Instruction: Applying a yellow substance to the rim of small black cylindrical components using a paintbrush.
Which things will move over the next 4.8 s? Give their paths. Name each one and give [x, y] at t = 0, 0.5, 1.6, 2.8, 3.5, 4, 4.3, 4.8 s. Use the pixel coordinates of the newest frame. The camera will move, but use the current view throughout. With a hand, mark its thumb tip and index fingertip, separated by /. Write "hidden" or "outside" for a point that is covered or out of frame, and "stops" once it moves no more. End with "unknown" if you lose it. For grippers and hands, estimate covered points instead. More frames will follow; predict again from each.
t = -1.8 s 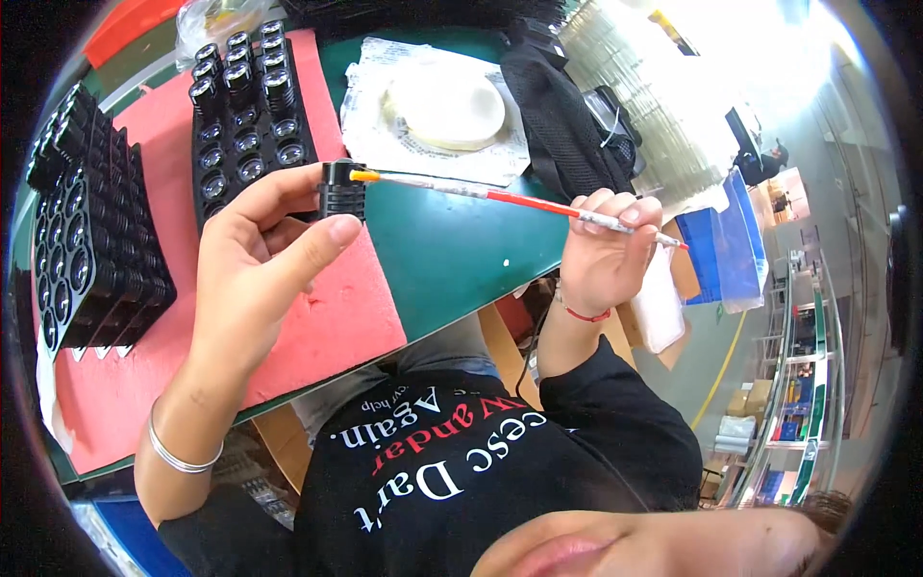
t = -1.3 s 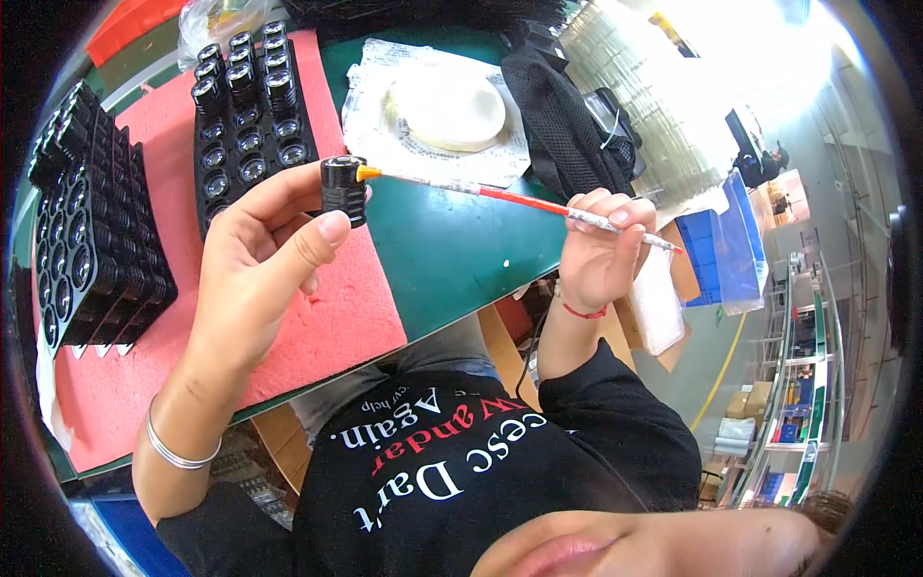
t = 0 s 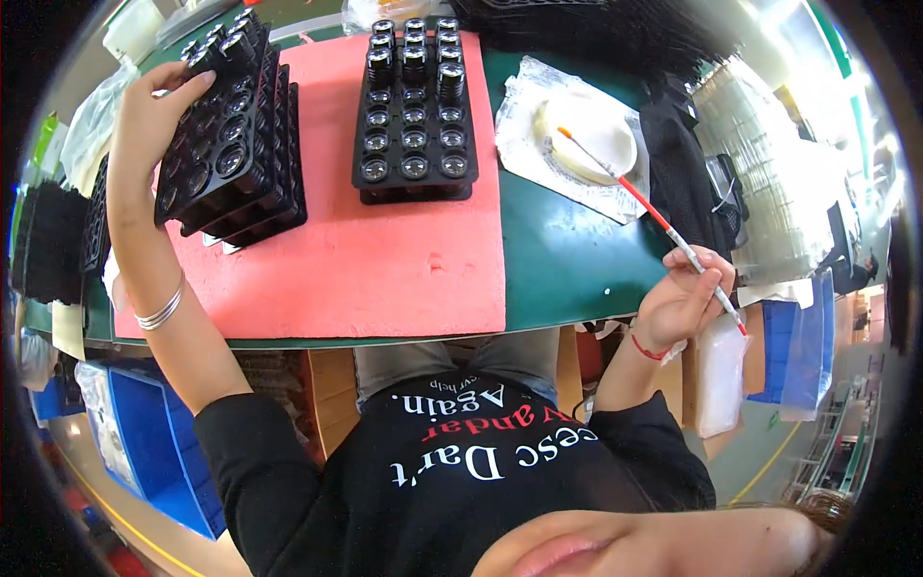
red and white paintbrush: [658, 218] [658, 219] [663, 221] [736, 165] [725, 144] [697, 130] [661, 120] [638, 144]
black cylindrical component: [450, 81] [450, 81] [450, 81] [520, 202] [523, 213] [515, 193] [508, 160] [470, 115]
left hand: [204, 77]/[191, 74] [207, 76]/[195, 80] [481, 136]/[469, 78] [524, 241]/[507, 172] [520, 257]/[511, 199] [512, 219]/[503, 184] [502, 190]/[492, 147] [488, 150]/[460, 122]
right hand: [723, 277]/[703, 258] [722, 276]/[702, 254] [711, 261]/[694, 248] [755, 159]/[731, 154] [745, 132]/[718, 140] [773, 131]/[740, 132] [769, 133]/[750, 132] [753, 142]/[729, 140]

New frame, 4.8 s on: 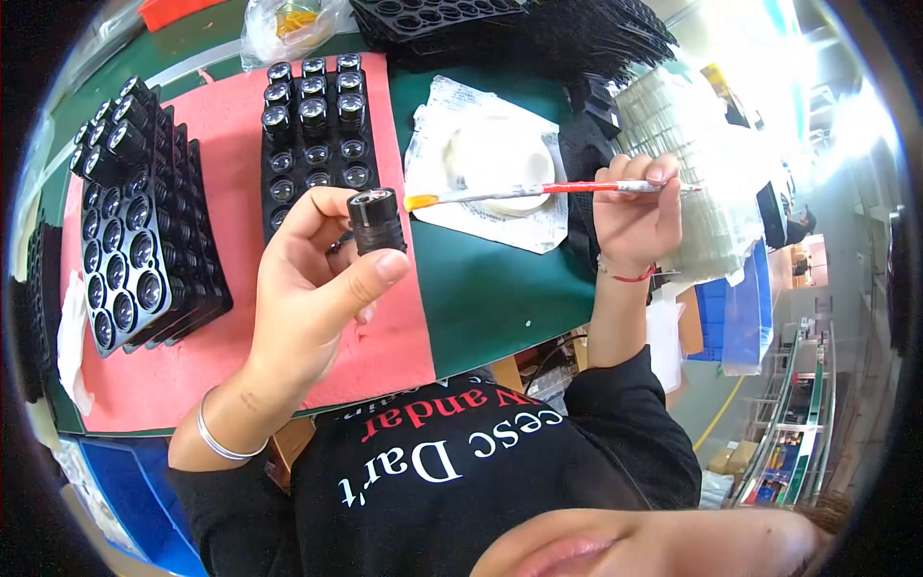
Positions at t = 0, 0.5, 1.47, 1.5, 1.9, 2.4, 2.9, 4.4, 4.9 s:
red and white paintbrush: [557, 188] [543, 184] [556, 155] [557, 152] [584, 136] [589, 140] [594, 136] [639, 179] [587, 163]
black cylindrical component: [376, 224] [375, 217] [385, 217] [385, 220] [92, 149] [86, 180] stops
black cylindrical component: [277, 123] [277, 123] [277, 123] [277, 123] [277, 123] [277, 123] [277, 123] [330, 199] [345, 212]
left hand: [399, 255]/[368, 212] [398, 247]/[367, 210] [390, 240]/[389, 196] [391, 246]/[386, 198] [102, 175]/[68, 145] [90, 197]/[80, 188] [287, 243]/[264, 157] [324, 221]/[294, 207] [351, 247]/[340, 195]
right hand: [683, 183]/[657, 181] [666, 177]/[638, 176] [665, 160]/[641, 161] [665, 159]/[641, 159] [673, 155]/[654, 150] [681, 161]/[658, 155] [680, 161]/[657, 150] [663, 164]/[636, 172] [705, 174]/[675, 172]

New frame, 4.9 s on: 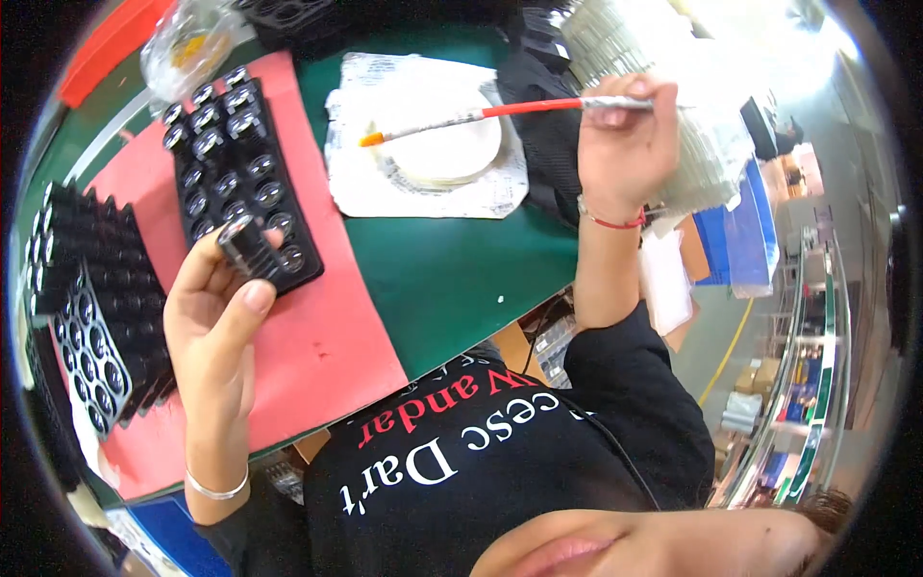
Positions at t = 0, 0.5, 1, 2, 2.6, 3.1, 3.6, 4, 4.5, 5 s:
red and white paintbrush: [526, 107] [466, 164] [468, 157] [514, 95] [520, 91] [534, 86] [535, 82] [594, 119] [610, 128] [577, 110]
black cylindrical component: [249, 247] [260, 258] [266, 256] [41, 300] [63, 277] stops
black cylindrical component: [211, 149] [211, 149] [211, 149] [211, 149] [211, 149] [211, 149] [204, 147] [179, 189] [222, 252] [240, 255]
left hand: [263, 284]/[247, 226] [285, 282]/[259, 243] [280, 289]/[270, 236] [52, 304]/[30, 302] [71, 282]/[53, 292] [178, 239]/[132, 225] [252, 194]/[217, 146] [151, 224]/[161, 174] [222, 268]/[212, 218] [244, 270]/[234, 226]
right hand: [679, 93]/[639, 97] [643, 136]/[592, 135] [630, 127]/[585, 129] [658, 108]/[611, 99] [657, 113]/[614, 99] [649, 106]/[607, 93] [654, 107]/[613, 91] [678, 121]/[630, 114] [652, 112]/[609, 115] [675, 98]/[631, 103]

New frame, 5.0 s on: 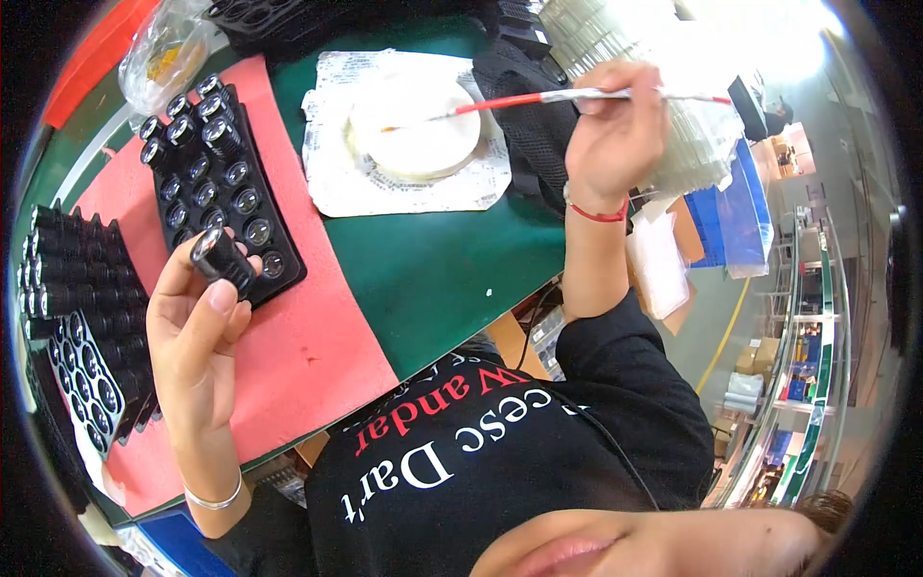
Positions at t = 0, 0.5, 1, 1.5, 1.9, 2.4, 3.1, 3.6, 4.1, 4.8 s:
red and white paintbrush: [557, 95] [453, 160] [446, 157] [467, 117] [498, 80] [493, 79] [515, 70] [553, 78] [607, 119] [546, 97]
black cylindrical component: [224, 263] [248, 254] [258, 257] [250, 271] hidden [49, 322] stops
black cylindrical component: [221, 137] [221, 137] [221, 137] [221, 137] [221, 137] [221, 137] [221, 137] [215, 136] [203, 255] [241, 255]
left hand: [227, 278]/[216, 234] [249, 281]/[236, 242] [249, 284]/[242, 237] [241, 305]/[234, 236] unknown
right hand: [658, 78]/[612, 86] [650, 125]/[588, 124] [626, 120]/[574, 124] [632, 106]/[577, 106] [655, 105]/[608, 90] [650, 105]/[603, 88] [637, 93]/[596, 78] [641, 88]/[604, 78] [629, 93]/[595, 107] [637, 70]/[598, 74]

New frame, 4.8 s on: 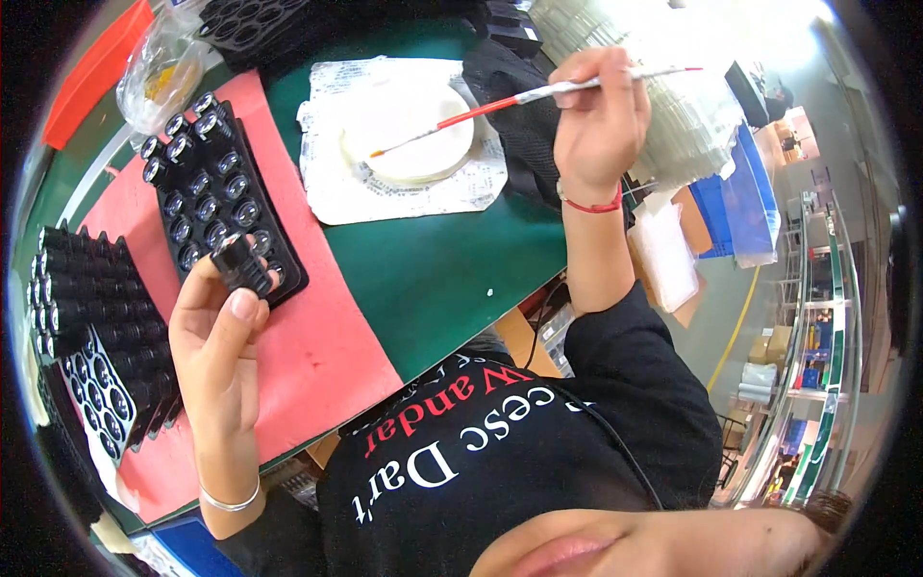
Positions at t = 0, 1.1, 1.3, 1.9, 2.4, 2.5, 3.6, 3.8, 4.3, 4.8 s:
red and white paintbrush: [534, 94] [438, 148] [444, 141] [466, 81] [476, 75] [472, 75] [511, 73] [514, 73] [551, 94] [556, 111]
black cylindrical component: [241, 267] [256, 244] [258, 243] [36, 360] [55, 352] [54, 356] [55, 366] stops
black cylindrical component: [159, 173] [159, 173] [159, 173] [159, 173] [159, 173] [159, 173] [159, 173] [156, 176] [159, 184] [262, 284]
left hand: [242, 289]/[234, 243] [251, 277]/[247, 232] [248, 273]/[251, 226] [58, 373]/[33, 363] [63, 364]/[53, 361] [62, 364]/[51, 365] [199, 194]/[163, 167] [190, 180]/[166, 159] [162, 222]/[146, 168] [263, 305]/[230, 275]
right hand: [624, 59]/[584, 67] [606, 115]/[556, 121] [610, 110]/[560, 116] [632, 88]/[582, 80] [635, 89]/[584, 76] [634, 89]/[584, 76] [614, 80]/[577, 73] [612, 80]/[578, 73] [596, 82]/[566, 80] [601, 81]/[560, 100]

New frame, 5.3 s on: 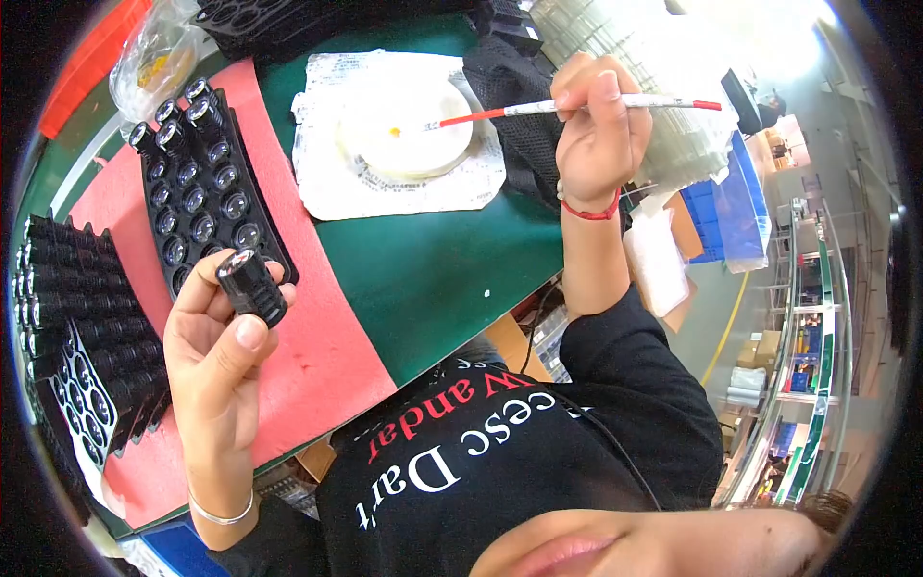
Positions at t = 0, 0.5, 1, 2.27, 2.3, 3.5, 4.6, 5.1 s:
red and white paintbrush: [555, 105] [556, 99] [494, 93] [443, 150] [443, 149] [497, 65] [527, 79] [539, 83]
black cylindrical component: [252, 288] [250, 280] [242, 267] [250, 264] [250, 263] [59, 330] [55, 344] [55, 344]
left hand: [254, 316]/[237, 255] [250, 300]/[240, 248] [241, 289]/[233, 244] [250, 288]/[241, 238] [250, 288]/[243, 237] [66, 352]/[47, 353] [196, 180]/[176, 138] [184, 176]/[165, 129]
right hand: [613, 76]/[568, 99] [623, 67]/[582, 90] [647, 59]/[612, 73] [623, 97]/[568, 110] [622, 95]/[568, 109] [643, 84]/[592, 76] [635, 91]/[598, 82] [637, 94]/[597, 81]

